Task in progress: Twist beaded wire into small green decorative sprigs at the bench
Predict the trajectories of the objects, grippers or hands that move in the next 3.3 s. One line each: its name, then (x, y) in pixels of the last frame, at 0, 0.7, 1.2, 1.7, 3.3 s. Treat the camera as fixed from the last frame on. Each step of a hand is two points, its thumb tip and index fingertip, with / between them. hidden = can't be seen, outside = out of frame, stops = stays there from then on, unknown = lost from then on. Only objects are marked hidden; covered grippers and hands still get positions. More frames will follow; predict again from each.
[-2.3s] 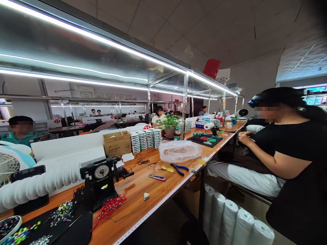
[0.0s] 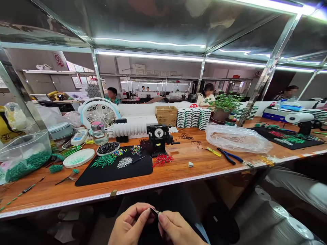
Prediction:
small pink and blue thread snips: (155, 213) (211, 148) stops
short dark beaded wire: (151, 212) (181, 174) (192, 160) (199, 145) (190, 133)
right hand: (160, 213)/(162, 238) (180, 170)/(181, 161) (190, 163)/(190, 166) (190, 156)/(190, 157) (168, 170)/(169, 173)

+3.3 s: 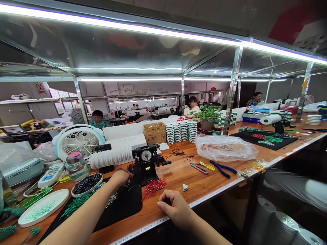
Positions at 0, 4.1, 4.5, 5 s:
thin black wire strand: (131, 175) hidden hidden (131, 235)

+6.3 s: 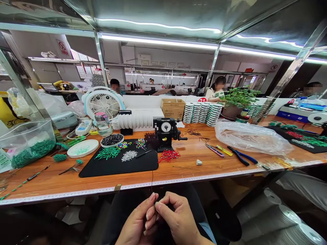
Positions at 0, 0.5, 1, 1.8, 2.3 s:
left hand: (156, 194)/(150, 214) (156, 195)/(154, 205) (156, 197)/(158, 200) (159, 198)/(155, 222) (159, 197)/(156, 216)
right hand: (155, 203)/(159, 212) (157, 204)/(161, 214) (159, 204)/(162, 214) (161, 195)/(164, 212) (163, 195)/(164, 208)

